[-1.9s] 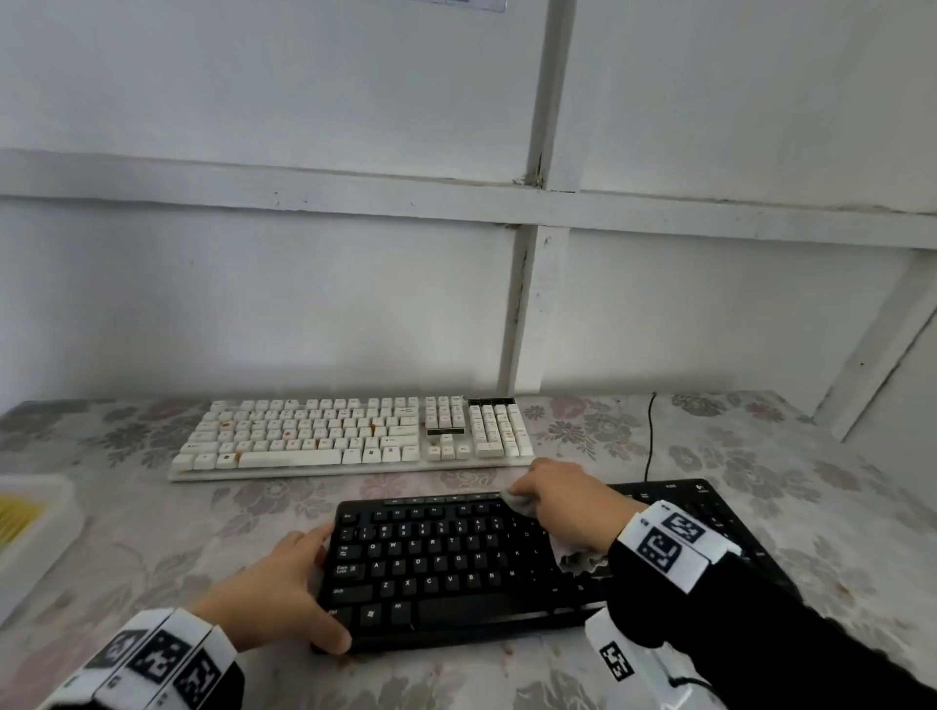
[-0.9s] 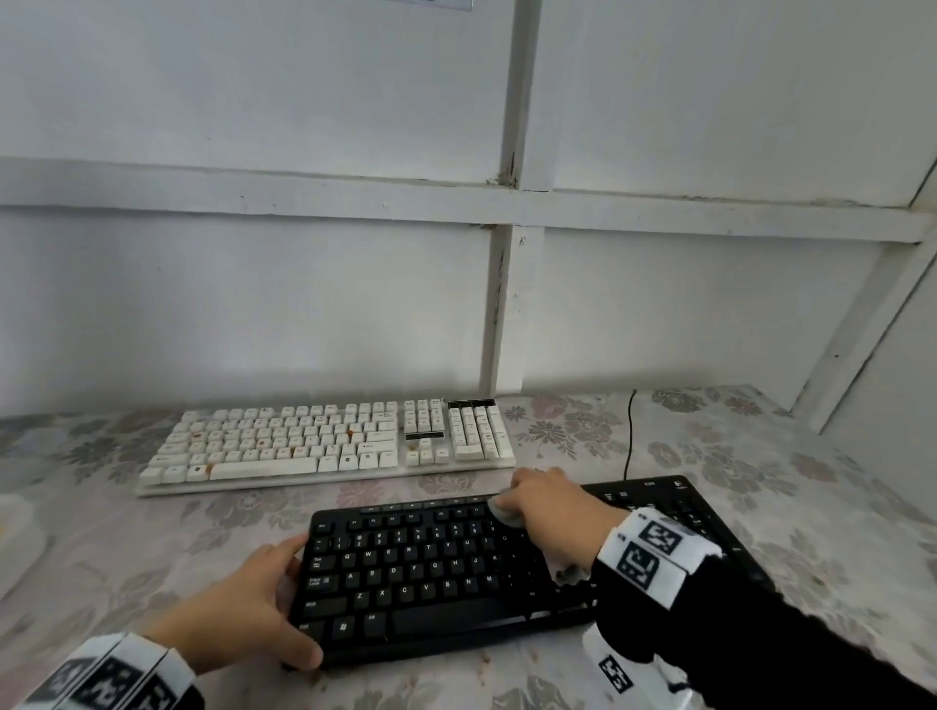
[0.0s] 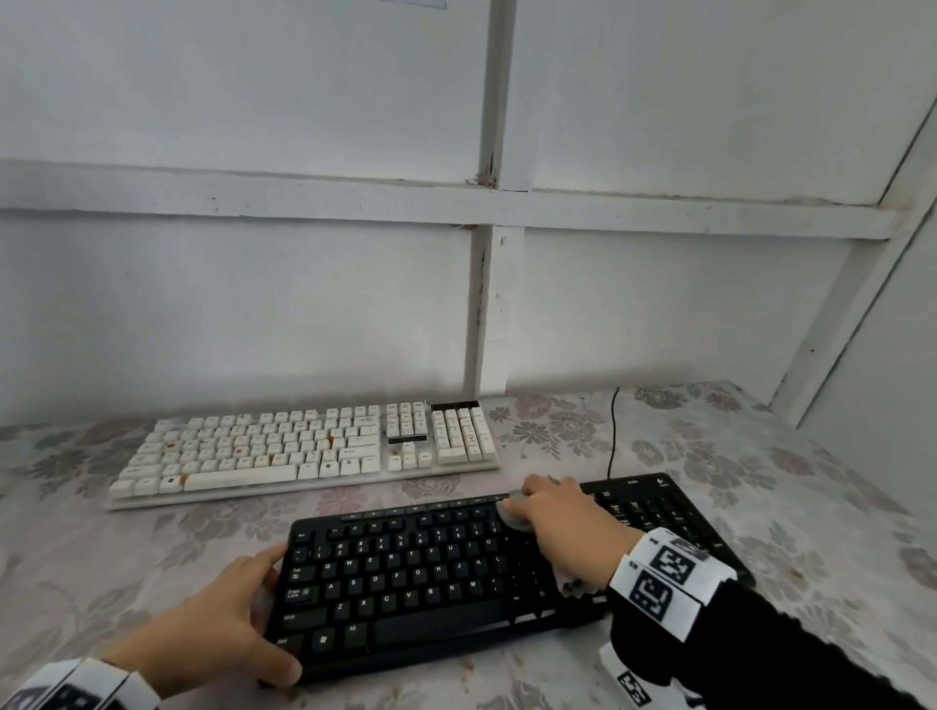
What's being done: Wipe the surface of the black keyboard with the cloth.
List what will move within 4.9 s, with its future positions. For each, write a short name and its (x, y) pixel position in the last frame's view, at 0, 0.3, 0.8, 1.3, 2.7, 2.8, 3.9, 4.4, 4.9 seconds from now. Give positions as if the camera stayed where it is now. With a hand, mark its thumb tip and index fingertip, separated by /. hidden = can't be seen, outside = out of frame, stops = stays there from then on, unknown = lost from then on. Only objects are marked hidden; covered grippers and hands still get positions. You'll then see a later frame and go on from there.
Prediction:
small grey cloth: (515, 514) (588, 499) (666, 488) (666, 487) (345, 552) (378, 548) (359, 534) (422, 542) (519, 528)
left hand: (290, 683)/(311, 542) (287, 690)/(312, 546) (286, 683)/(311, 541) outside/(319, 547) (297, 669)/(309, 557) (299, 675)/(308, 553) (293, 676)/(312, 565) (295, 681)/(318, 554) (295, 682)/(319, 550)
right hand: (559, 513)/(527, 523) (623, 500)/(604, 514) (679, 484)/(684, 499) (688, 491)/(677, 508) (368, 564)/(355, 555) (405, 560)/(387, 556) (380, 540)/(377, 554) (454, 545)/(442, 558) (555, 535)/(516, 535)

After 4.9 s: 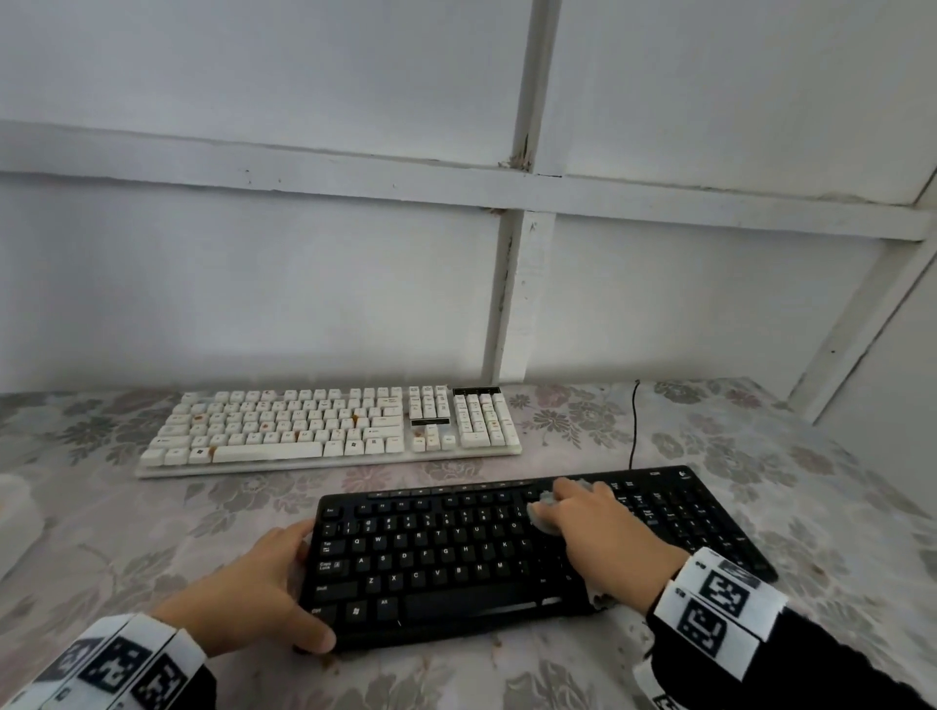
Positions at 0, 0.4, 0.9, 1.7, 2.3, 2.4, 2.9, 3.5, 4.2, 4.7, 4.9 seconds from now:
small grey cloth: (545, 512) (494, 500) (563, 509) (595, 504) (696, 498) (715, 497) (641, 502) (610, 506) (432, 510) (393, 532) (463, 530)
left hand: (330, 650)/(349, 525) (325, 658)/(345, 530) (329, 650)/(347, 534) (328, 651)/(347, 531) (325, 652)/(350, 534) (328, 659)/(346, 534) (334, 675)/(351, 534) (320, 661)/(348, 532) (327, 655)/(341, 530) stops
right hand: (581, 521)/(540, 519) (525, 509)/(511, 525) (598, 518)/(580, 535) (624, 500)/(613, 522) (707, 498)/(692, 502) (723, 491)/(731, 511) (641, 501)/(636, 510) (627, 507)/(606, 516) (458, 512)/(434, 524) (411, 550)/(389, 541) (484, 550)/(463, 553)

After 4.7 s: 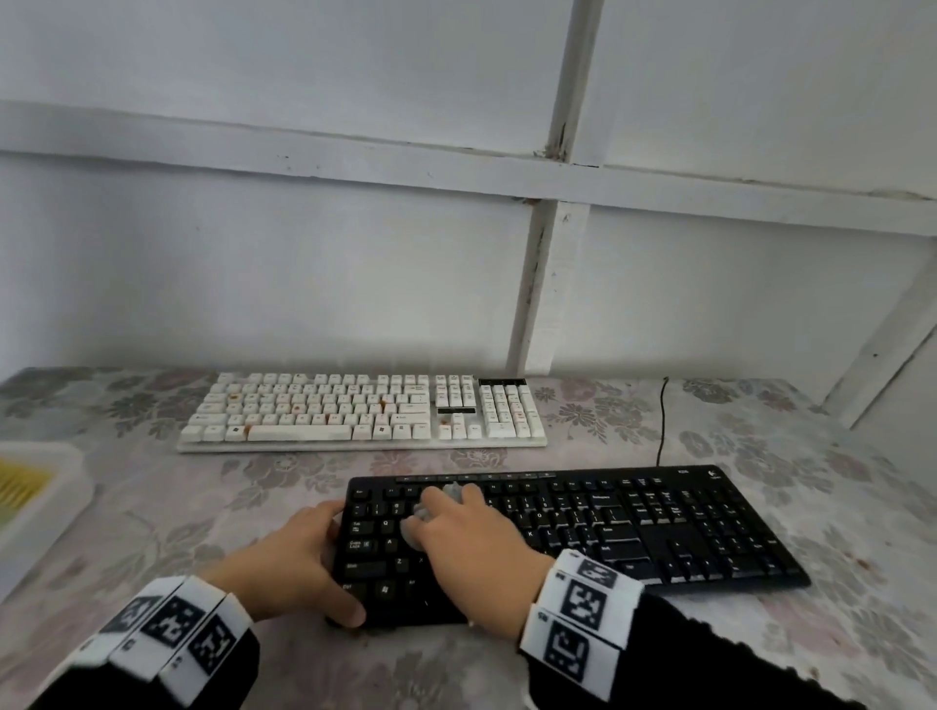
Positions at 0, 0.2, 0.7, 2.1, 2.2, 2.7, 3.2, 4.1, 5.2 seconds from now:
small grey cloth: (422, 515) (490, 518) (365, 524) (486, 525) (496, 525) (585, 526) (555, 525) (617, 520) (652, 514)
left hand: (357, 624)/(367, 511) (359, 625)/(371, 512) (355, 630)/(366, 511) (358, 621)/(373, 512) (357, 622)/(373, 511) (358, 624)/(372, 507) (355, 631)/(371, 512) (361, 657)/(377, 514) (351, 662)/(377, 519)
right hand: (439, 534)/(416, 524) (510, 538)/(489, 540) (379, 543)/(373, 528) (532, 540)/(498, 548) (538, 545)/(500, 537) (620, 538)/(593, 551) (598, 543)/(552, 538) (659, 533)/(628, 543) (664, 518)/(646, 522)

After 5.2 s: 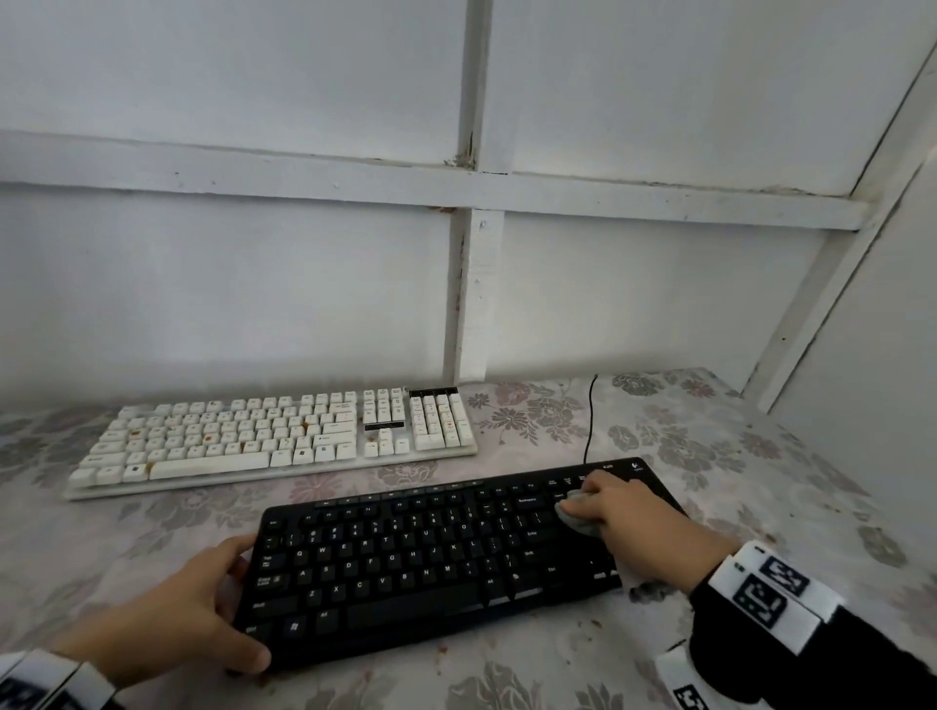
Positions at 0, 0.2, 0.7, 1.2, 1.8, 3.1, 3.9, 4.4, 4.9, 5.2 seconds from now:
small grey cloth: (577, 512) (637, 505) (564, 515) (663, 500) (250, 571) (422, 557) (410, 558) (461, 557) (452, 544) (420, 563)
right hand: (588, 515)/(573, 521) (608, 493)/(633, 506) (575, 514)/(545, 511) (677, 503)/(665, 508) (274, 594)/(266, 586) (448, 558)/(439, 587) (420, 555)/(423, 578) (488, 564)/(466, 576) (482, 550)/(472, 569) (451, 567)/(422, 581)

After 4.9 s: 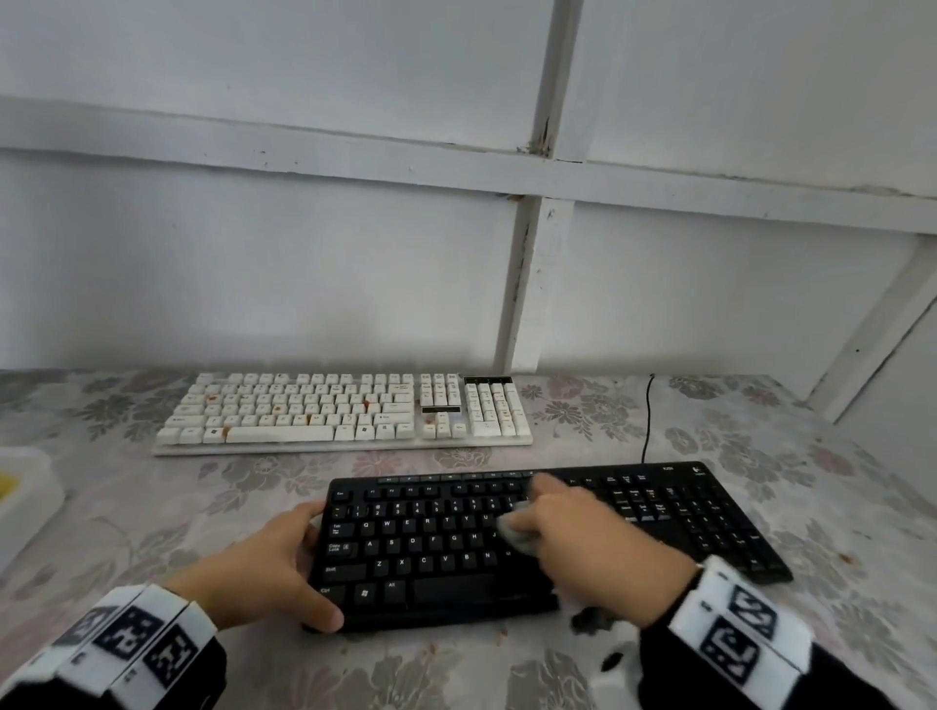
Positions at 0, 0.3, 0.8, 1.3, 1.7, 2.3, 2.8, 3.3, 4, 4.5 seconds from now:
small grey cloth: (517, 530) (482, 546) (554, 524) (569, 540) (687, 528) (750, 525) (714, 528) (699, 529) (750, 518) (338, 562)
left hand: (334, 630)/(351, 512) (333, 628)/(351, 511) (330, 631)/(350, 512) (333, 625)/(349, 511) (333, 646)/(353, 516) (331, 659)/(357, 514) (327, 658)/(354, 518) (322, 668)/(354, 516) (334, 626)/(351, 510) (336, 624)/(363, 517)
right hand: (545, 540)/(540, 556) (512, 553)/(483, 563) (580, 529)/(577, 545) (586, 556)/(569, 545) (683, 515)/(711, 537) (748, 536)/(738, 539) (704, 530)/(705, 528) (692, 523)/(673, 526) (747, 509)/(731, 518) (358, 577)/(338, 579)

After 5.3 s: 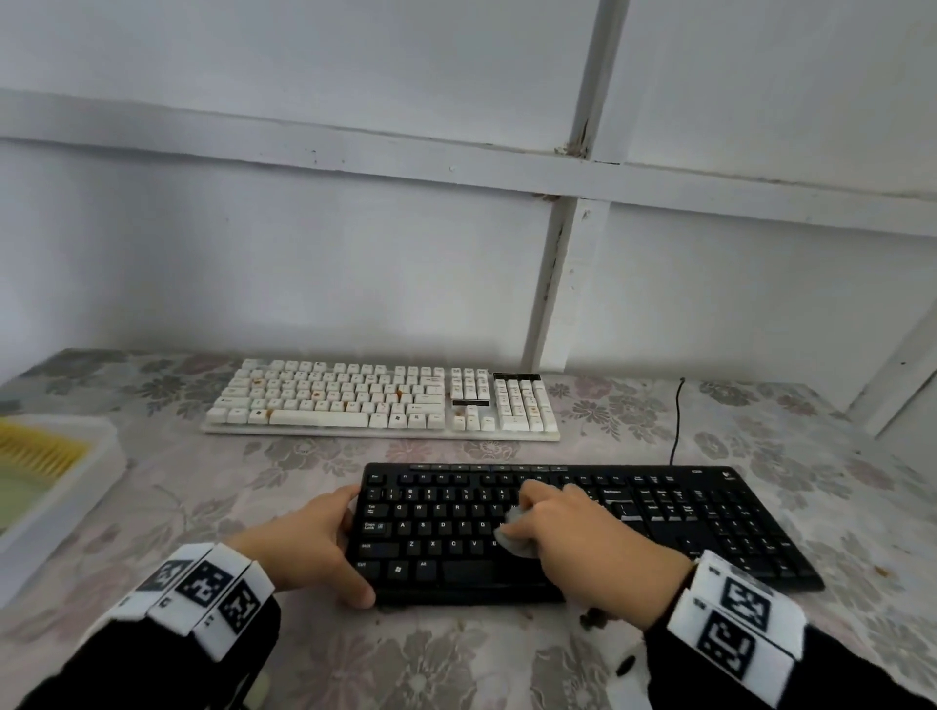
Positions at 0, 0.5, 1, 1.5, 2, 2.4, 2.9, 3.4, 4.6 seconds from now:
small grey cloth: (515, 534) (394, 551) (418, 530) (487, 549) (564, 551) (609, 531) (586, 551) (534, 547) (735, 549)
left hand: (368, 601)/(392, 496) (366, 598)/(396, 499) (369, 600)/(396, 496) (366, 602)/(395, 493) (365, 607)/(386, 492) (364, 607)/(385, 493) (363, 607)/(384, 492) (362, 609)/(385, 492) (366, 628)/(380, 496)
right hand: (537, 536)/(521, 558) (420, 557)/(394, 568) (411, 532)/(424, 550) (497, 550)/(494, 559) (562, 549)/(558, 556) (590, 519)/(604, 539) (565, 548)/(583, 562) (528, 547)/(530, 554) (730, 542)/(754, 567)

